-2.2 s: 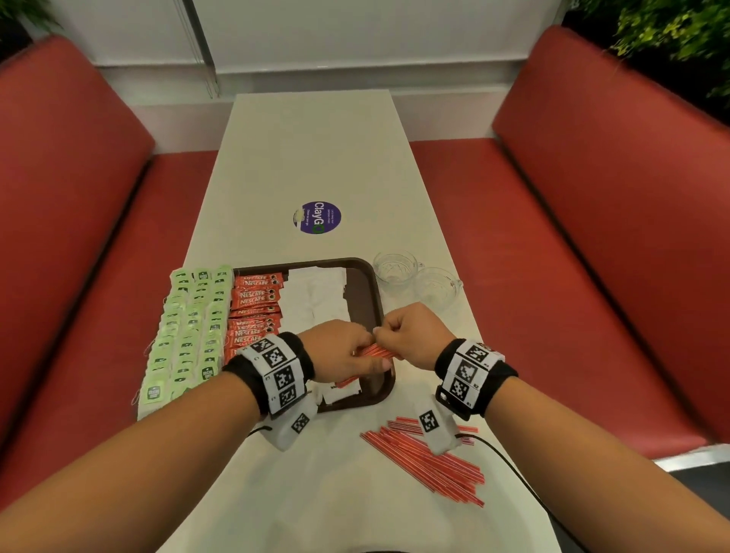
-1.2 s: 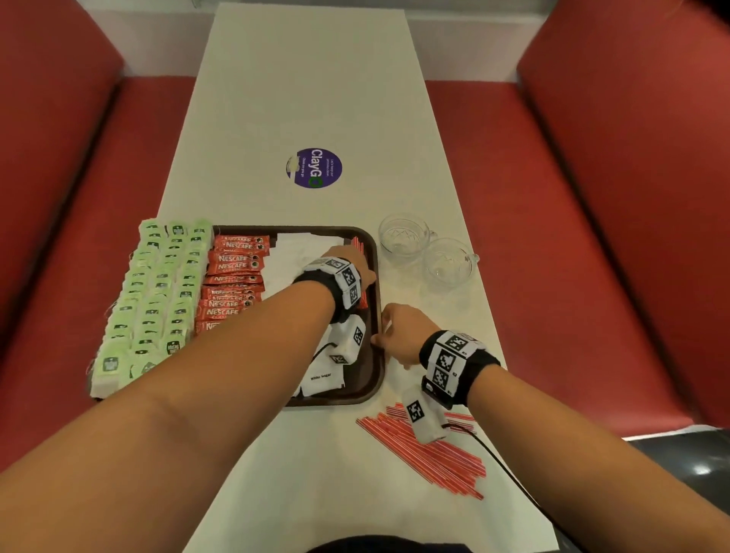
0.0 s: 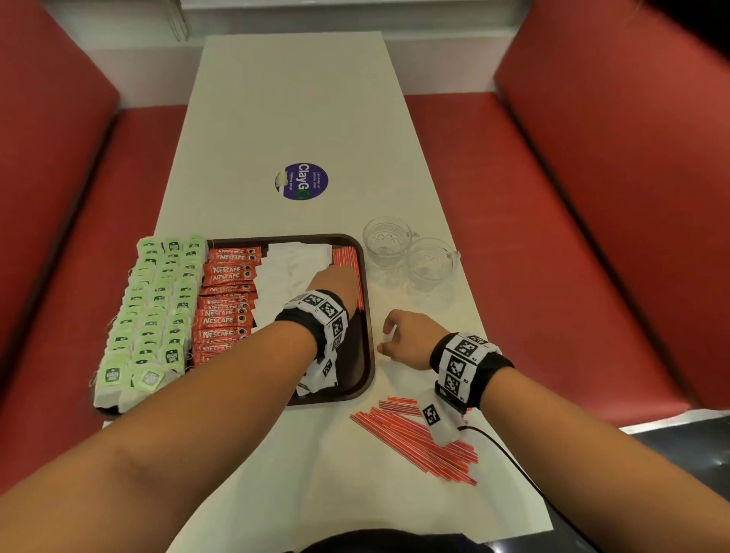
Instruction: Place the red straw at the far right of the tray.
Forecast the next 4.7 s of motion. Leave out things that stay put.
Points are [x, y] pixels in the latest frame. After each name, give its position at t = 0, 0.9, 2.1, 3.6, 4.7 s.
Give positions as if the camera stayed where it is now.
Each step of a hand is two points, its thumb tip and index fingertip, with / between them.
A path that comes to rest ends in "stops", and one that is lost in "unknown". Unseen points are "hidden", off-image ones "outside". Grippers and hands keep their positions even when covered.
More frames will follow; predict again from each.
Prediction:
second bunch of red straws: [417, 441] [437, 423] [427, 400] [375, 324] [362, 303]
left hand: [346, 300]/[342, 284] [425, 434]/[423, 401] [409, 399]/[405, 393] [397, 341]/[366, 315] [388, 312]/[362, 322]
right hand: [376, 345]/[386, 333] [441, 459]/[447, 402] [445, 403]/[440, 407] [371, 305]/[382, 331] [373, 267]/[386, 301]

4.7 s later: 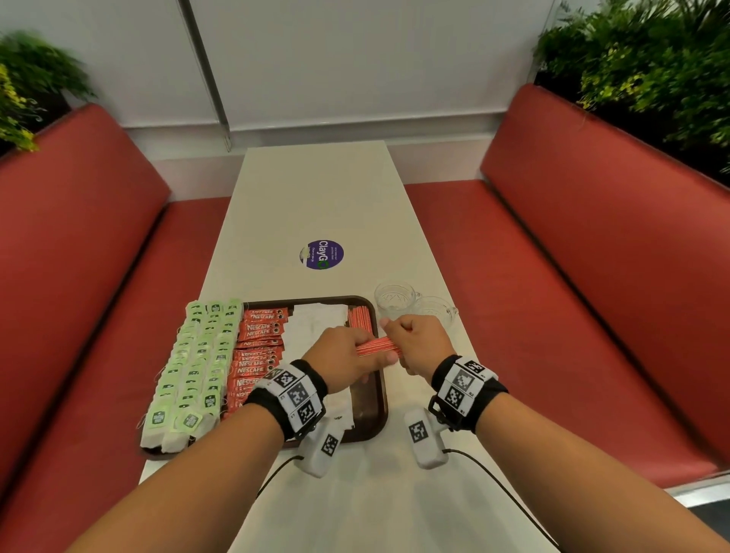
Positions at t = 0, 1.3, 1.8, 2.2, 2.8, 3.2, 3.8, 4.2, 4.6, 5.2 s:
first bunch of red straws: [360, 322] [360, 322] [360, 322] [360, 322] [360, 322] [360, 322] [354, 291] [354, 284] stops
second bunch of red straws: [375, 347] [370, 387] [371, 389] [371, 389] [362, 391] [362, 391] [360, 337] [358, 329] [365, 334] [365, 334]
brown tray of sachets: [271, 369] [271, 369] [271, 369] [271, 369] [271, 369] [281, 371] [283, 325] [282, 315] stops
left hand: [397, 351]/[376, 363] [375, 385]/[362, 382] [380, 402]/[361, 385] [382, 417]/[358, 389] [298, 387]/[282, 356] [203, 457]/[162, 388] [224, 392]/[179, 344] [224, 379]/[180, 333] [273, 339]/[237, 295] [405, 309]/[393, 275]
right hand: [384, 317]/[396, 345] [388, 386]/[387, 377] [385, 385]/[385, 380] [392, 395]/[386, 387] [355, 421]/[376, 359] [347, 440]/[370, 356] [350, 373]/[365, 312] [348, 364]/[365, 308] [358, 349]/[364, 322] [433, 339]/[435, 291]

